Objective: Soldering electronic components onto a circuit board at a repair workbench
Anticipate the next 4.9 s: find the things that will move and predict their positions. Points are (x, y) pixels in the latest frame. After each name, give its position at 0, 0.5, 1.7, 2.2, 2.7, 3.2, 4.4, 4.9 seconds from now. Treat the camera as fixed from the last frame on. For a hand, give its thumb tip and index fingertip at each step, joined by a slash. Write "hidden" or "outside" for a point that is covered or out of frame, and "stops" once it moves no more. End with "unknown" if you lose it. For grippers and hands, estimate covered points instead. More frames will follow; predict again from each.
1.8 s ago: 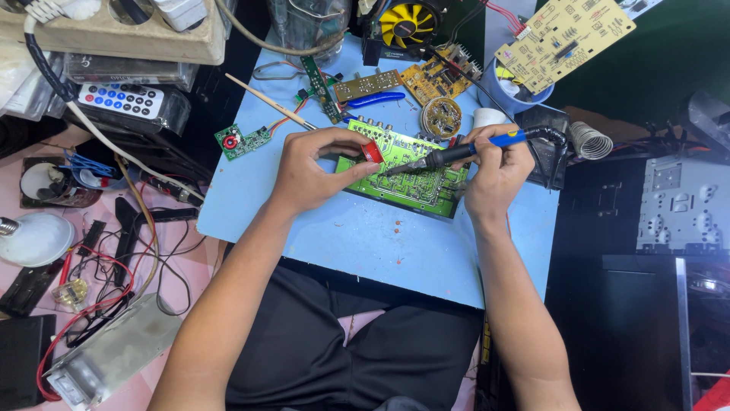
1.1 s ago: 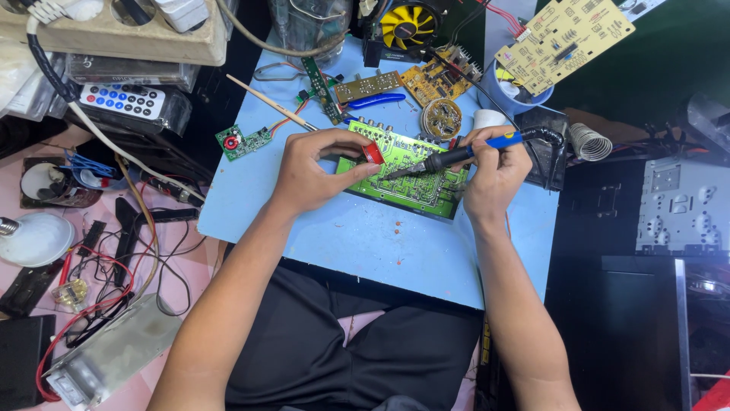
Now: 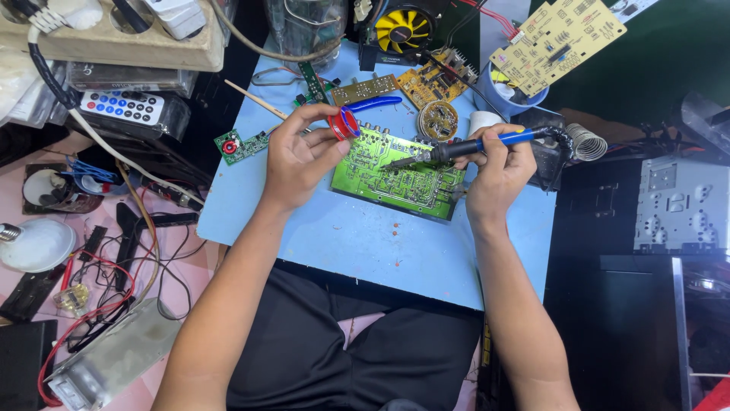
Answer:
red and blue solder wire spool: (343, 124) (341, 129) (339, 131) (335, 125) (327, 123) (324, 121) (339, 138) (334, 135)
left hand: (348, 144)/(338, 113) (346, 145)/(339, 116) (345, 143)/(337, 120) (340, 140)/(331, 116) (333, 138)/(323, 112) (328, 133)/(319, 113) (332, 133)/(323, 130) (324, 128)/(319, 132)

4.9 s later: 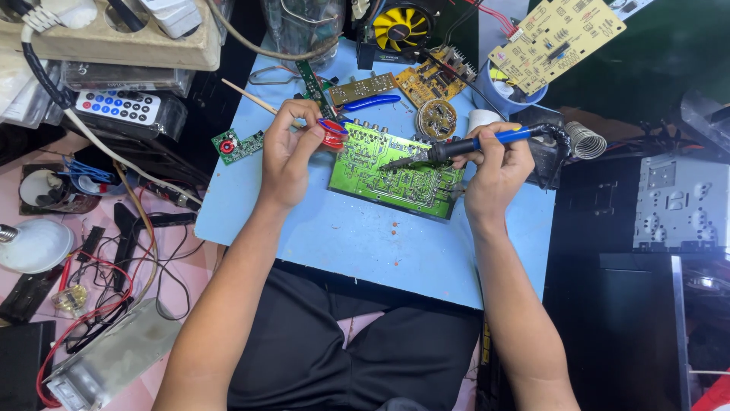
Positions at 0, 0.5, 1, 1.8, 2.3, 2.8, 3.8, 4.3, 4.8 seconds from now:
red and blue solder wire spool: (332, 135) (334, 130) (327, 124) (300, 118) (298, 119) (311, 105) (329, 115) (328, 127) (336, 138)
left hand: (322, 127)/(317, 131) (323, 133)/(312, 139) (315, 128)/(295, 119) (301, 130)/(275, 114) (291, 134)/(264, 114) (310, 129)/(283, 107) (318, 124)/(318, 100) (308, 140)/(314, 108) (315, 148)/(318, 126)

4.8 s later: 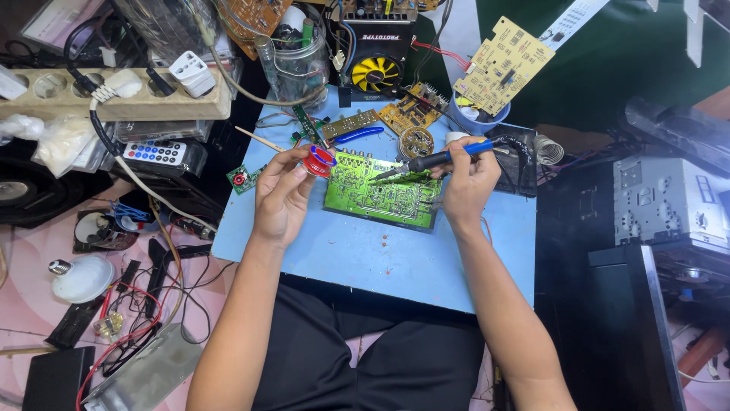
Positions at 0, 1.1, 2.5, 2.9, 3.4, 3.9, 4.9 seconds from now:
red and blue solder wire spool: (319, 161) (318, 177) (279, 184) hidden hidden hidden (268, 200)
left hand: (302, 170)/(305, 153) (304, 165)/(304, 164) (300, 179)/(303, 174) (305, 186)/(301, 182) (300, 185)/(300, 182) (297, 186)/(301, 184) (285, 181)/(297, 168)

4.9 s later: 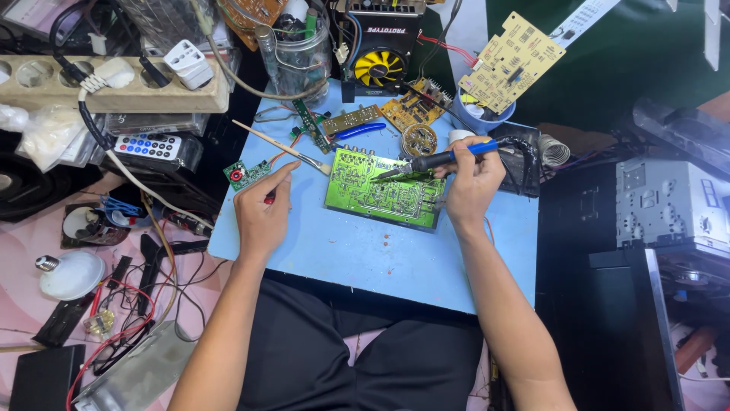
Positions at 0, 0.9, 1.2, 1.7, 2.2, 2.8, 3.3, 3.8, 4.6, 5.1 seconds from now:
red and blue solder wire spool: (269, 198) (283, 193) (289, 201) (293, 201) (293, 202) (289, 203) (290, 206) (283, 205) (271, 215) (271, 215)
left hand: (287, 178)/(299, 165) (297, 187)/(301, 170) (302, 196)/(301, 159) (308, 200)/(284, 145) (311, 203)/(299, 157) (310, 196)/(305, 171) (298, 187)/(302, 184) (275, 180)/(269, 165) (276, 177)/(270, 163) (280, 183)/(270, 164)

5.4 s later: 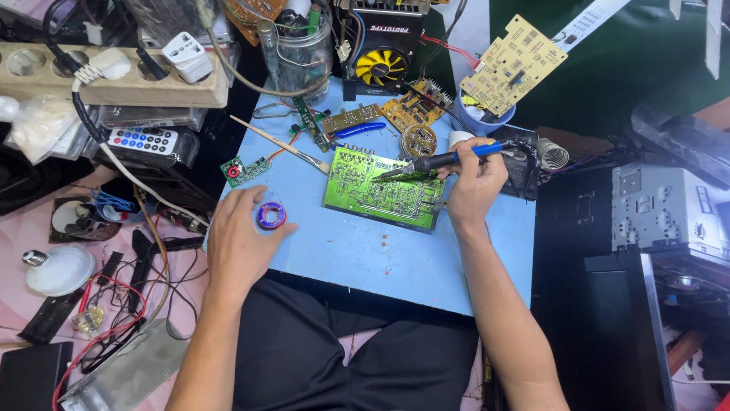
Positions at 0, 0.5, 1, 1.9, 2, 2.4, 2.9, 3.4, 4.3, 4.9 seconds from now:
blue and black soldering iron: (438, 161) (446, 160) (465, 164) (466, 169) (465, 169) (468, 163) (481, 159) (490, 133) (480, 134) (474, 134)
red and blue solder wire spool: (270, 216) (309, 195) (382, 183) (407, 214) (408, 216) (401, 219) (393, 217) (323, 156) (330, 157) (321, 137)
left hand: (294, 226)/(262, 190) (312, 192)/(316, 173) (394, 184)/(403, 168) (418, 214)/(427, 197) (418, 218)/(426, 198) (413, 220)/(415, 203) (391, 209)/(400, 200) (332, 156)/(333, 132) (321, 157)/(340, 173) (336, 152)/(319, 128)
right hand: (465, 142)/(459, 149) (478, 141)/(470, 148) (459, 162)/(468, 157) (444, 153)/(442, 156) (444, 153)/(442, 156) (446, 149)/(444, 153) (458, 137)/(464, 137) (495, 129)/(514, 125) (490, 130)/(504, 128) (484, 130)/(498, 126)

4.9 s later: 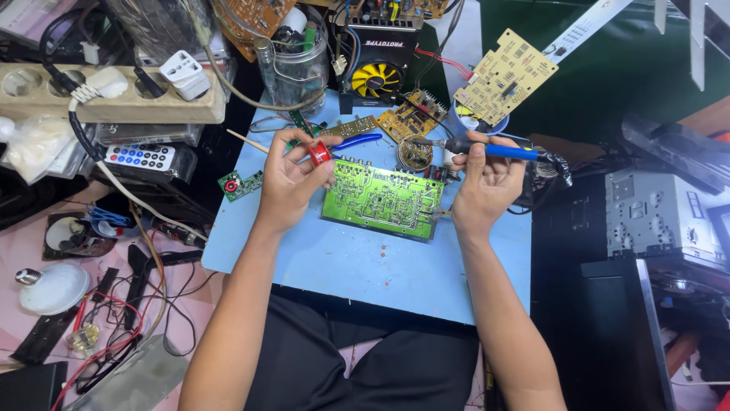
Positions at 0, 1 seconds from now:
blue and black soldering iron: (470, 147) (439, 158)
red and blue solder wire spool: (318, 153) (299, 159)
left hand: (334, 168)/(316, 144) (311, 165)/(295, 146)
right hand: (480, 143)/(493, 139) (454, 147)/(463, 144)

